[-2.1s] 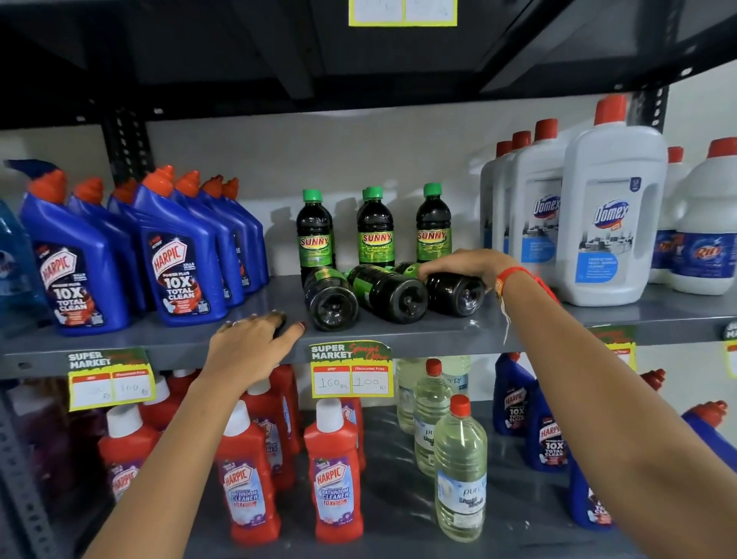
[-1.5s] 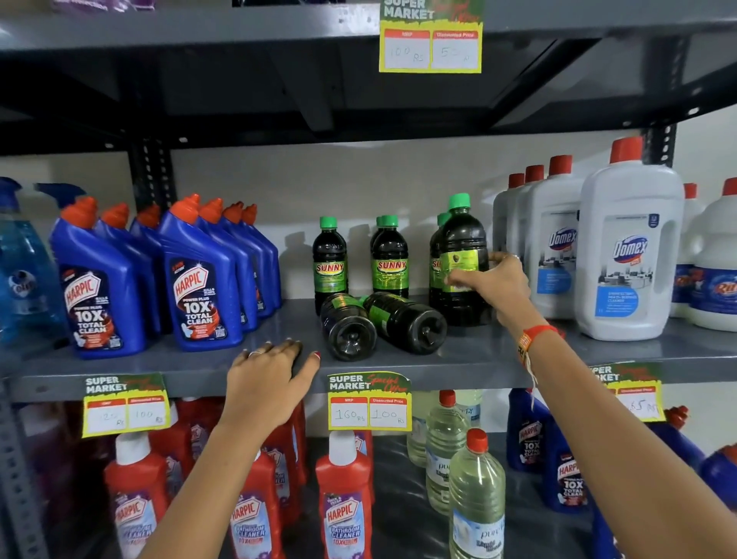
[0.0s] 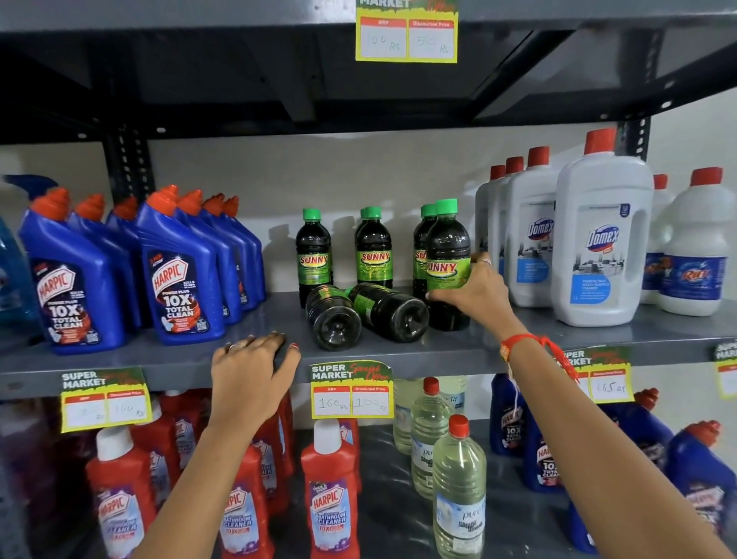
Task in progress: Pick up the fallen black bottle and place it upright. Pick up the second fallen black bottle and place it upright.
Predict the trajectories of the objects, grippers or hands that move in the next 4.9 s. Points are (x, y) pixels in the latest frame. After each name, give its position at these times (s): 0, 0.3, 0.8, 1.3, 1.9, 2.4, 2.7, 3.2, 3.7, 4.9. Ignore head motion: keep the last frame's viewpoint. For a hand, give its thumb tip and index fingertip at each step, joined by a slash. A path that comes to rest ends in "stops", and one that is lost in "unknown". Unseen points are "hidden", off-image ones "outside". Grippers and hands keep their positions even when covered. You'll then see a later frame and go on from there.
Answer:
black Sunny bottle with green cap: (388, 311) (388, 311) (388, 311) (387, 312) (386, 266) (386, 274) (387, 273) (386, 271) (379, 271) (380, 269)
left hand: (294, 347)/(283, 355) (293, 347)/(283, 354) (292, 346)/(282, 355) (292, 348)/(284, 355) (293, 347)/(282, 355) (292, 347)/(281, 352) (293, 346)/(282, 351) (293, 346)/(282, 351) (292, 347)/(282, 352) (278, 353)/(261, 352)
right hand: (426, 295)/(467, 268) (446, 298)/(453, 277) (364, 282)/(379, 245) (353, 300)/(387, 281) (364, 266)/(408, 228) (352, 279)/(412, 236) (370, 273)/(423, 243) (364, 283)/(416, 236) (353, 293)/(404, 258) (311, 309)/(333, 288)

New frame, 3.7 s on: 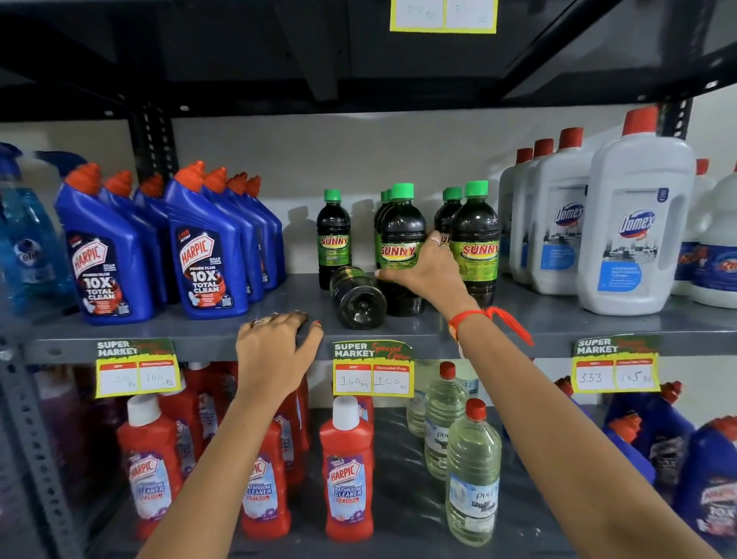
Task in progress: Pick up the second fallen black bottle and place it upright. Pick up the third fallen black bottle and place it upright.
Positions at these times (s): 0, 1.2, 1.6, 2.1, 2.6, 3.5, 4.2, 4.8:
black Sunny bottle with green cap: (357, 299) (359, 302) (326, 240) (321, 257) (325, 255) (338, 253) (324, 253) (329, 253)
left hand: (316, 325)/(304, 330) (302, 330)/(284, 329) stops
right hand: (376, 273)/(427, 240) (334, 288)/(355, 269) (311, 242)/(354, 207) (305, 266)/(352, 214) (314, 282)/(346, 255) (310, 286)/(368, 252) (299, 287)/(341, 254) (305, 285)/(346, 257)

